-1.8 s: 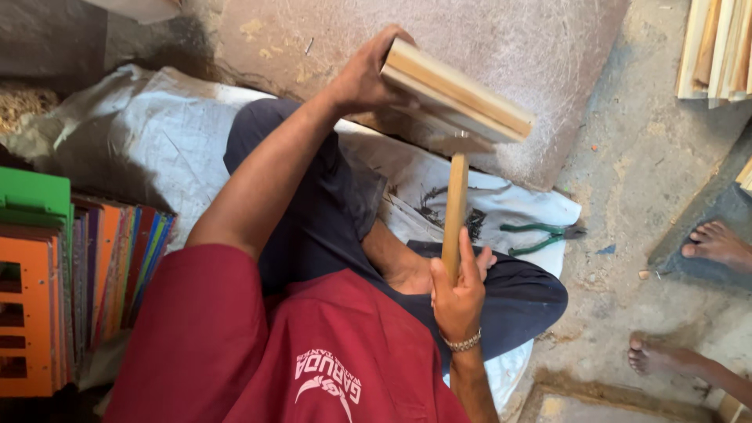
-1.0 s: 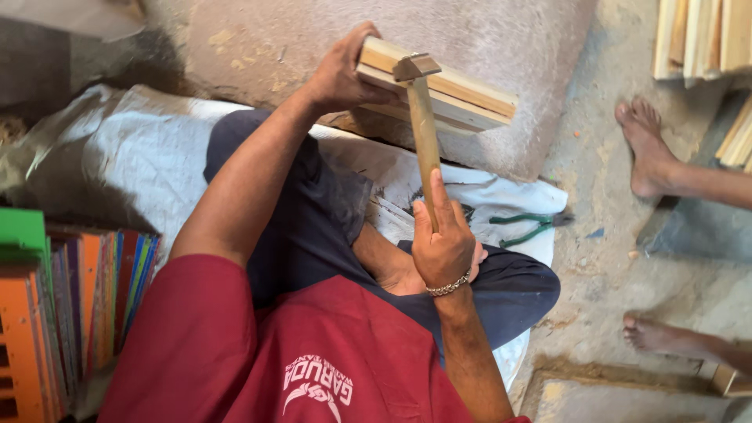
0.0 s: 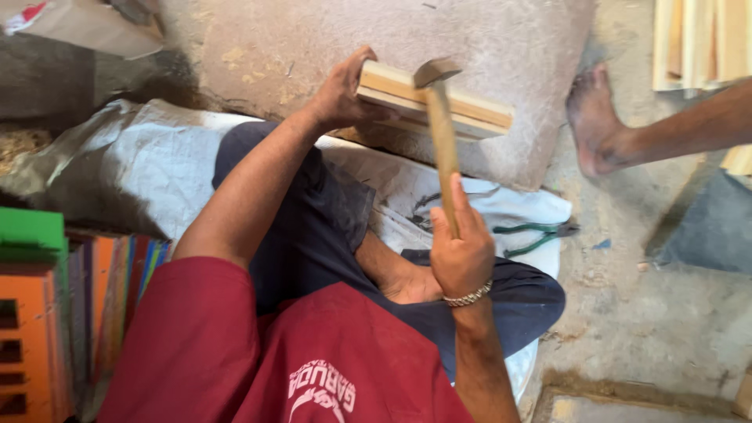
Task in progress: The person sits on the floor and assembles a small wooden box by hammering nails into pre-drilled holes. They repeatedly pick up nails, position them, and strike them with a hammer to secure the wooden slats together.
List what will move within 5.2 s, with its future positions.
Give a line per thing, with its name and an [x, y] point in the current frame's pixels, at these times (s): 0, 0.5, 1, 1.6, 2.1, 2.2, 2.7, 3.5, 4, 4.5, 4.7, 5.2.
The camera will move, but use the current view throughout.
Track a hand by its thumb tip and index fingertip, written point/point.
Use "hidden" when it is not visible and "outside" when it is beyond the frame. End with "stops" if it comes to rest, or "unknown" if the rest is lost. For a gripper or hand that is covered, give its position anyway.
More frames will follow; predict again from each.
wooden-handled hammer: [443, 141] [437, 147] [498, 170] [490, 170] stops
small wooden slat box: [430, 103] [426, 96] [408, 69] [453, 92] [447, 132] [441, 134] [443, 133] [403, 98] [403, 93] [414, 97] stops
left hand: [395, 112]/[378, 72] [394, 105]/[371, 68] [364, 44]/[349, 43] [394, 114]/[385, 114] [395, 133]/[416, 126] [395, 134]/[418, 123] [387, 101]/[357, 27] [359, 81]/[336, 80] [359, 77]/[331, 81] [405, 186]/[400, 166] [419, 232]/[424, 225] [411, 227]/[413, 224]
right hand: [432, 208]/[456, 173] [429, 211]/[455, 180] [482, 194]/[501, 178] [435, 156]/[455, 147] [473, 229]/[497, 213] [467, 233]/[494, 218] [464, 220]/[509, 200] [465, 84]/[471, 76] [461, 81]/[469, 94] [497, 194]/[517, 187] [499, 202]/[516, 196] [494, 199]/[504, 193]

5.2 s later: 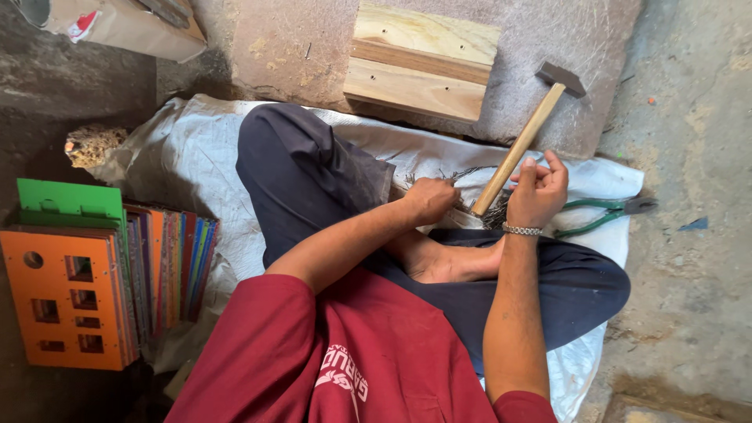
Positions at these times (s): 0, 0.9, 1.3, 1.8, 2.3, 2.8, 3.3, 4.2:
wooden-handled hammer: [525, 139] [525, 139] [525, 139] [525, 139] [525, 139] [533, 123] [438, 73] [406, 35]
small metal nail: hidden hidden [379, 69] [362, 18] [367, 16] [371, 13] [376, 11] [377, 14]
left hand: [446, 203]/[449, 201] [447, 177]/[467, 162] [383, 68]/[389, 60] [376, 2]/outside [375, 8]/outside [373, 5]/outside [380, 14]/outside [382, 17]/outside
right hand: [530, 160]/[545, 152] [502, 78]/[509, 64] [390, 10]/[392, 6] [394, 17]/outside [498, 153]/[533, 139] [519, 146]/[517, 133] [438, 126]/[460, 83] [413, 87]/[419, 43]

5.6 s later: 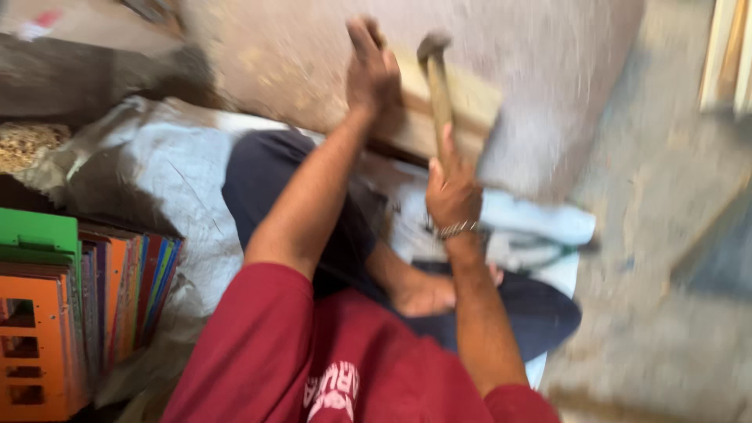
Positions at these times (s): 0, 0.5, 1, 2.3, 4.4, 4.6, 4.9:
wooden-handled hammer: [442, 108] [553, 205] [548, 192] [562, 166] stops
right hand: [433, 162]/[452, 126] [546, 229]/[565, 208] [541, 229]/[559, 221] [500, 66]/[504, 65] unknown

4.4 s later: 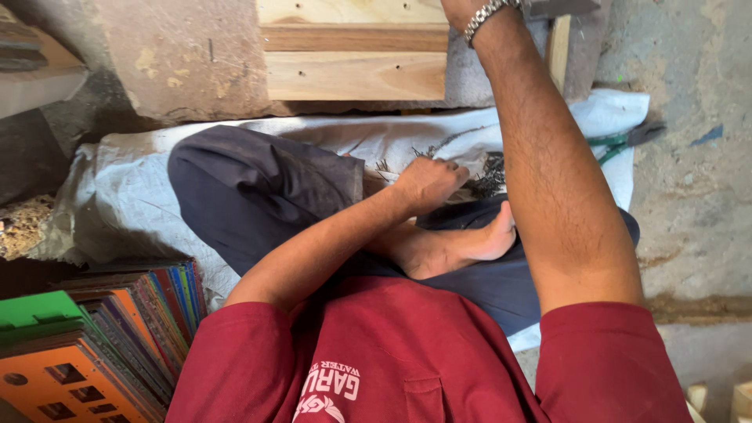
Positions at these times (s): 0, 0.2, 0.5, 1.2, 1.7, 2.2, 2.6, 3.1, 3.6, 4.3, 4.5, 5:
wooden-handled hammer: [557, 65] [557, 65] [557, 65] [557, 65] [557, 65] [557, 65] [557, 65] [543, 86] [480, 13] outside outside outside
left hand: [450, 183]/[454, 177] [447, 185]/[453, 176] [450, 190]/[459, 179] outside outside outside outside outside outside outside outside outside

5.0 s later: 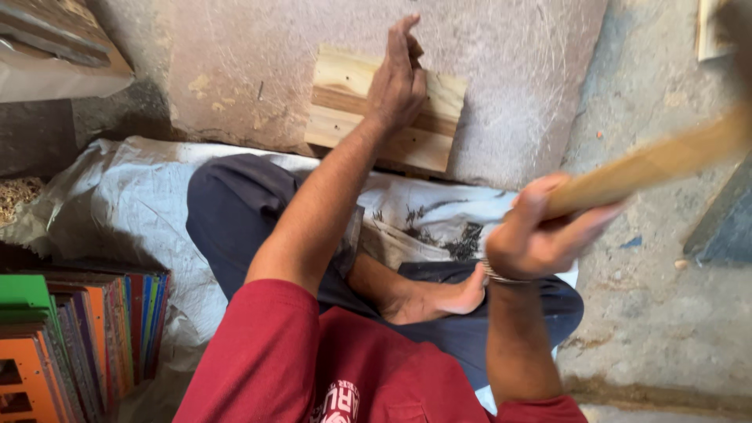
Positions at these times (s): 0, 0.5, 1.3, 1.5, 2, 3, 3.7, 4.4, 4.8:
wooden-handled hammer: [664, 159] [673, 212] [518, 195] [520, 185] [526, 188] [519, 186] [519, 183] [529, 170] [494, 152]
small metal nail: hidden hidden hidden hidden hidden hidden [470, 189] [476, 84] [478, 74]
left hand: [412, 68]/[413, 14] [411, 67]/[415, 18] [426, 117]/[422, 107] [423, 239]/[425, 232] [413, 247]/[413, 237] [437, 250]/[437, 241] [442, 178]/[446, 169] [448, 77]/[455, 70] [447, 80]/[452, 73]
right hand: [526, 185]/[565, 170] [554, 198]/[607, 194] [497, 208]/[522, 178] [496, 199]/[518, 172] [493, 194]/[520, 166] [487, 192]/[514, 165] [489, 191]/[516, 164] [493, 183]/[510, 157] [455, 190]/[476, 163]

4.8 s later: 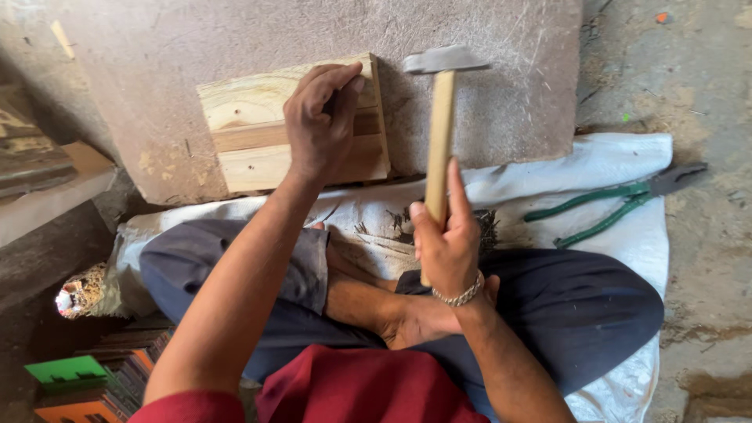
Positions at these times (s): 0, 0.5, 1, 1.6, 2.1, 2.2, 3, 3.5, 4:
wooden-handled hammer: [438, 159] [435, 155] [428, 157] [433, 167] [403, 174] [396, 171] [533, 148] [622, 321] [522, 148]
small metal nail: [360, 76] [365, 73] [360, 78] [349, 90] [332, 114] [327, 115] [318, 113] stops
left hand: [357, 82]/[356, 72] [358, 82]/[358, 71] [358, 85]/[358, 74] [356, 89]/[358, 77] [370, 102]/[331, 48] [368, 102]/[321, 42] [364, 95]/[306, 42] [344, 97]/[308, 46] [339, 96]/[302, 46]
right hand: [414, 211]/[449, 162] [411, 207]/[441, 161] [408, 211]/[438, 162] [415, 211]/[445, 162] [400, 237]/[420, 194] [401, 234]/[417, 183] [421, 264]/[473, 238] [485, 288]/[606, 295] [432, 245]/[458, 231]

